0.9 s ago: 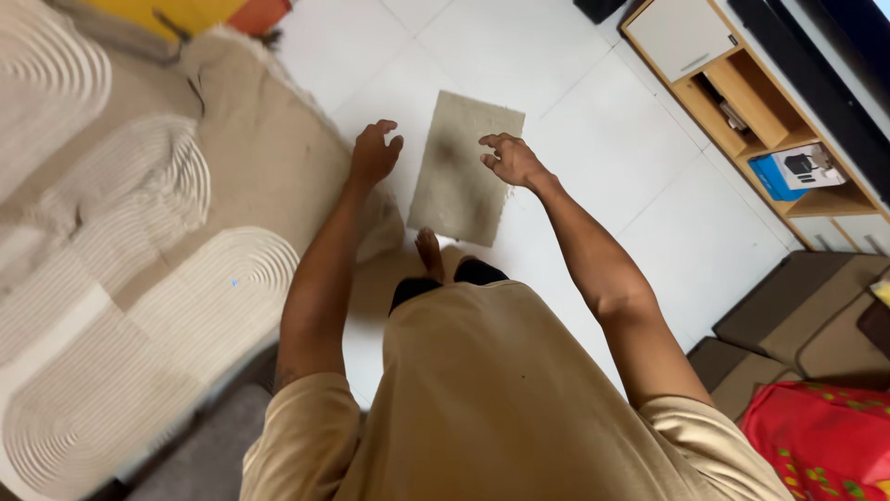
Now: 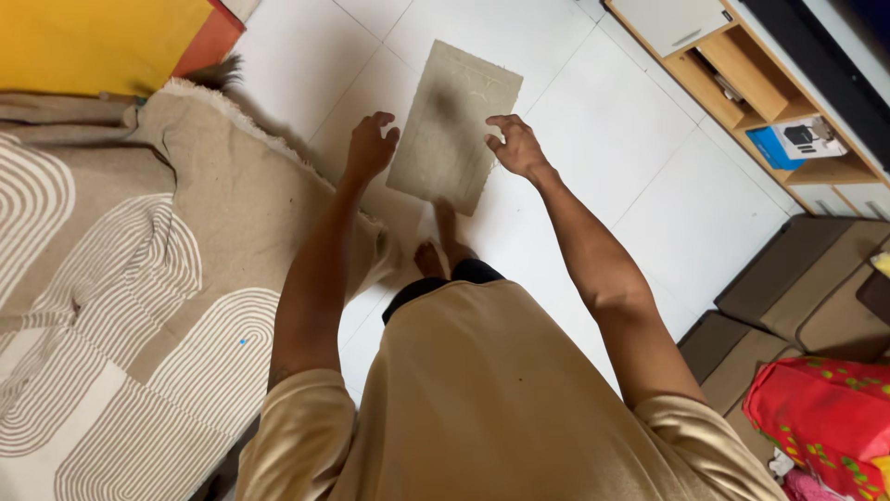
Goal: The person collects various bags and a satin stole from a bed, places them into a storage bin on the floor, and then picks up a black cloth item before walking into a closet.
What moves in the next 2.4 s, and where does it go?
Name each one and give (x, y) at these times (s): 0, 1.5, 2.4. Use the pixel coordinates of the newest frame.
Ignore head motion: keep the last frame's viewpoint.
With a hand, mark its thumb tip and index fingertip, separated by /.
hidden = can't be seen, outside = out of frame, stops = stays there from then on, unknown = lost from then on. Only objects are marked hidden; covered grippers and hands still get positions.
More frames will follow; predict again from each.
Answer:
left hand: (393, 128)/(388, 116) (416, 47)/(403, 45) (220, 68)/(193, 71)
right hand: (487, 138)/(489, 122) outside outside

